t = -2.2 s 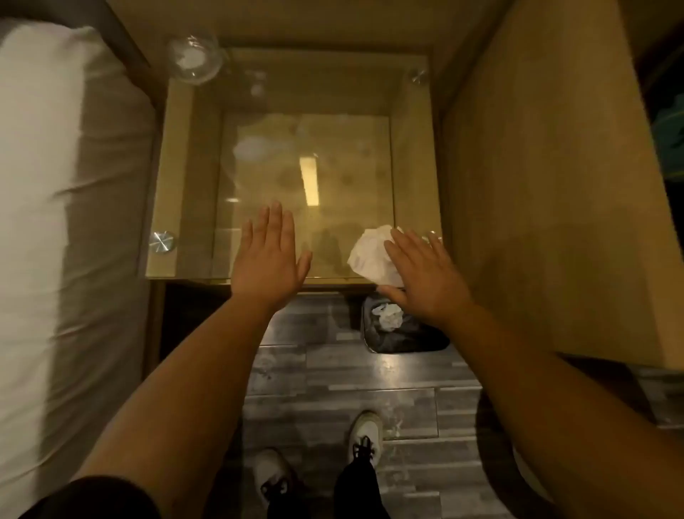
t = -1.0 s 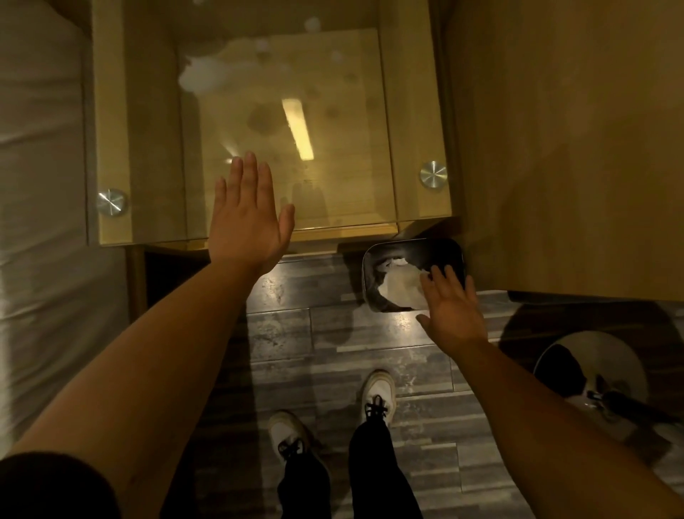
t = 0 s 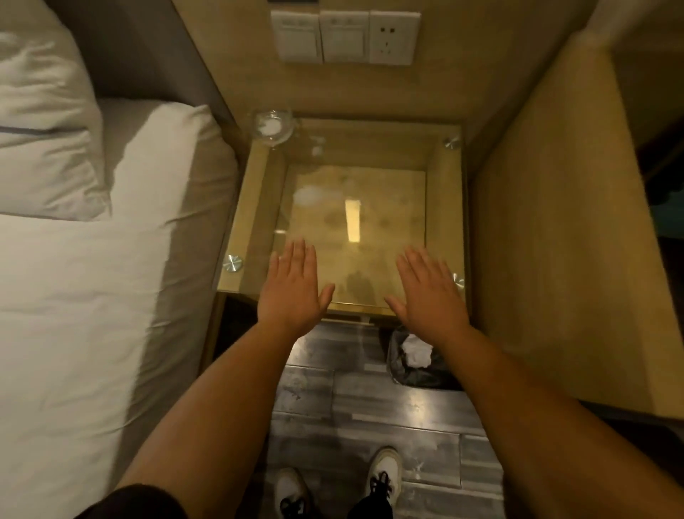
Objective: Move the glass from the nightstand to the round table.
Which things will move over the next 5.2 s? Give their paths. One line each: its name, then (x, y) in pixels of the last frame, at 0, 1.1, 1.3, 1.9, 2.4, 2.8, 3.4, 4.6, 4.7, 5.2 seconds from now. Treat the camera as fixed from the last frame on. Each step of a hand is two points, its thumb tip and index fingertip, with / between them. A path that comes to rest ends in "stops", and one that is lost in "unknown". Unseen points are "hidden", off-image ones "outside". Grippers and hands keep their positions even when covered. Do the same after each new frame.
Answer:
clear glass ashtray: (271, 125) (271, 125) (271, 125) (275, 125) (300, 130) (376, 177) (522, 377) outside outside outside
left hand: (332, 279)/(307, 239) (252, 166)/(233, 138) (259, 154)/(238, 126) (270, 142)/(250, 107) (293, 151)/(281, 112) (360, 200)/(366, 148) (486, 400)/(519, 330) outside outside outside
right hand: (386, 292)/(400, 251) (277, 164)/(296, 127) (277, 151)/(296, 115) (275, 145)/(291, 103) (292, 149)/(318, 108) (358, 201)/(403, 158) (488, 401)/(583, 386) outside outside outside

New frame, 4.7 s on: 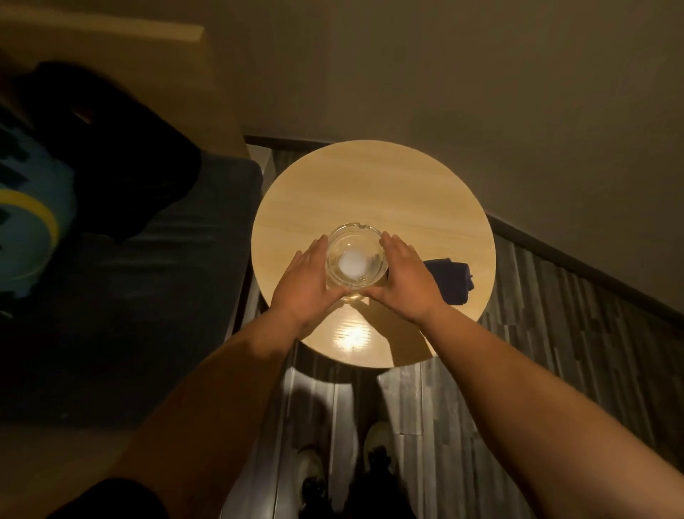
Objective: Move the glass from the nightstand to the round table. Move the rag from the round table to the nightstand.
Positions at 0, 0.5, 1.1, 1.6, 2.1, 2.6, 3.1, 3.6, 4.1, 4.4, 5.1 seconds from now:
clear glass ashtray: (356, 256) (353, 237) (355, 238) (352, 237) (352, 237) (352, 237) (352, 237) (352, 237) (352, 237) (352, 237) hidden
dark blue rag: (446, 281) (446, 281) (446, 281) (446, 281) (446, 281) (446, 281) (446, 281) (429, 278) (394, 368) outside outside
left hand: (354, 286)/(329, 234) (353, 260)/(330, 218) (354, 260)/(331, 219) (349, 263)/(322, 214) (320, 287)/(290, 232) (405, 327)/(380, 278) (419, 306)/(413, 262) (407, 289)/(411, 260) (364, 382)/(365, 340) outside/(217, 515) outside
right hand: (356, 288)/(381, 230) (353, 264)/(372, 218) (357, 265)/(375, 217) (360, 254)/(378, 207) (345, 273)/(358, 221) (443, 320)/(442, 274) (440, 313)/(436, 273) (446, 300)/(433, 271) (416, 371)/(389, 342) (305, 506)/(263, 499) outside

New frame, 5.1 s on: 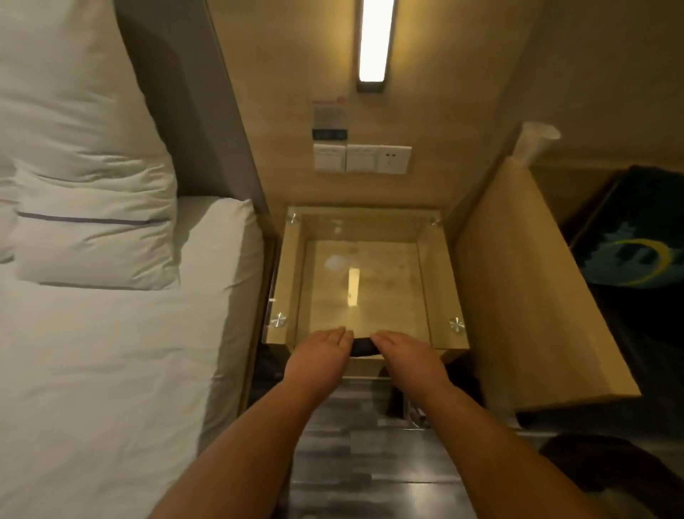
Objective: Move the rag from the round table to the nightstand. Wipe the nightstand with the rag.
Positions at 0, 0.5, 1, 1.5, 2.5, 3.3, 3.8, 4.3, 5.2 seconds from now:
dark blue rag: (363, 347) (324, 255) (307, 215) (301, 202) (308, 204) (304, 265) (301, 320) (300, 334) (335, 206)
left hand: (341, 353)/(353, 320) (306, 266)/(314, 246) (290, 231)/(298, 217) (288, 216)/(293, 198) (318, 218)/(313, 203) (319, 286)/(308, 264) (318, 347)/(308, 318) (298, 356)/(304, 331) (337, 218)/(338, 202)
right hand: (388, 359)/(370, 329) (348, 265)/(331, 251) (328, 228)/(314, 218) (322, 222)/(313, 210) (351, 225)/(356, 218) (349, 238)/(354, 225) (350, 274)/(354, 259) (349, 287)/(355, 270) (368, 241)/(375, 229)

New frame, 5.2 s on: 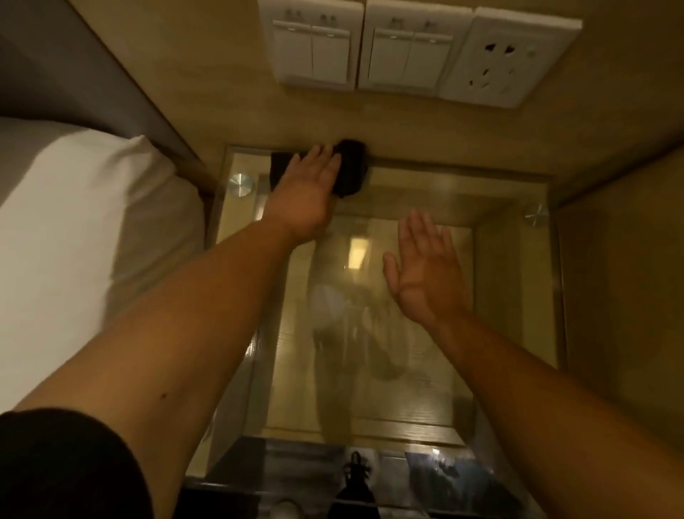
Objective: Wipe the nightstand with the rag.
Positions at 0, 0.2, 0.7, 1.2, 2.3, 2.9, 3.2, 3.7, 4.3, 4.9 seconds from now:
dark blue rag: (324, 170) (324, 188) (313, 334) (303, 462) (404, 170) (399, 327) (384, 448) outside (466, 146) (462, 269)
left hand: (329, 191)/(334, 151) (334, 213)/(338, 172) (325, 364)/(333, 316) (318, 497)/(325, 442) (403, 195)/(398, 166) (399, 355)/(406, 308) (388, 479)/(395, 427) outside (450, 184)/(445, 163) (464, 300)/(479, 258)
right hand: (390, 253)/(405, 220) (388, 255)/(405, 219) (387, 344)/(404, 300) (382, 432)/(400, 383) (468, 370)/(491, 332) (469, 372)/(492, 330) (472, 384)/(491, 342) (475, 390)/(493, 347) (492, 379)/(513, 339) (530, 385)/(536, 341)

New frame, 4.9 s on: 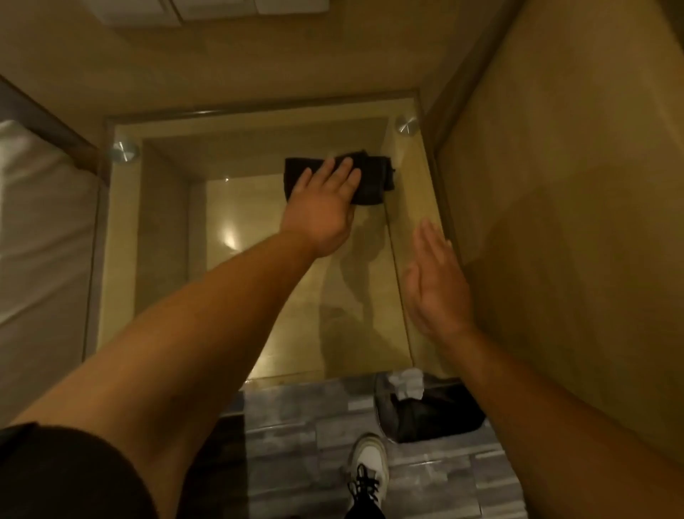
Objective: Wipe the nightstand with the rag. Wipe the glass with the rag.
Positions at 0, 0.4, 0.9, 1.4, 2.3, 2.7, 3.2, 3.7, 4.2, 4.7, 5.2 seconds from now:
dark blue rag: (341, 179) (358, 334) (347, 415) (375, 64) (404, 143) (429, 330) (424, 381) outside outside outside outside
left hand: (350, 207)/(355, 166) (373, 366)/(377, 317) (351, 449)/(360, 415) (381, 83)/(369, 85) (398, 168)/(387, 127) (437, 395)/(414, 312) (393, 413)/(413, 363) outside outside outside outside
right hand: (412, 260)/(416, 225) (435, 310)/(436, 277) (439, 344)/(431, 310) (498, 236)/(484, 213) (415, 163)/(417, 134) (434, 371)/(447, 335) (453, 409)/(443, 381) outside outside outside outside

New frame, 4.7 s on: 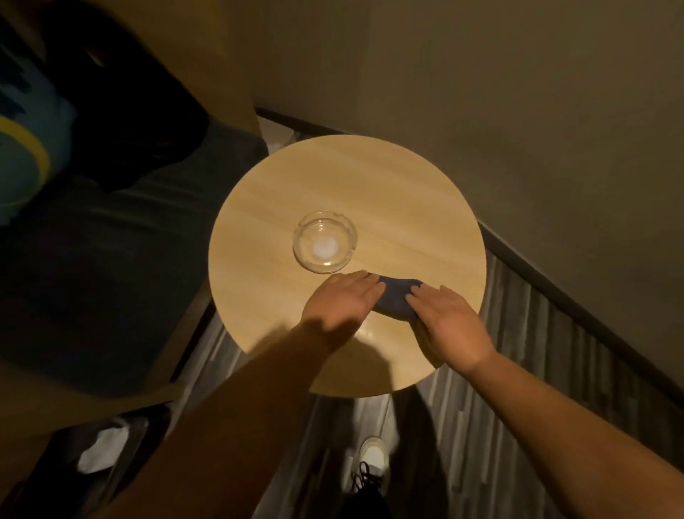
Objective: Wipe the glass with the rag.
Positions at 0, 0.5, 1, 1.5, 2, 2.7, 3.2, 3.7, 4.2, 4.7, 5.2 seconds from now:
dark blue rag: (397, 296) (383, 295) (386, 272) (321, 236) (329, 259) (341, 256) (346, 260) (339, 253) (332, 259) (334, 272) (338, 270)
left hand: (364, 299)/(378, 276) (316, 284)/(317, 269) (308, 259)/(298, 220) (308, 260)/(297, 229) (310, 260)/(301, 231) (314, 259)/(303, 231) (316, 258)/(302, 231) (319, 254)/(303, 231) (315, 257)/(304, 232) (316, 257)/(307, 233) (319, 255)/(309, 230)
right hand: (419, 328)/(410, 301) (388, 319)/(377, 291) (393, 255)/(380, 242) (330, 249)/(322, 237) (333, 259)/(334, 255) (323, 240)/(321, 238) (341, 246)/(338, 249) (339, 240)/(335, 228) (320, 237)/(313, 238) (325, 251)/(323, 256) (328, 250)/(327, 257)

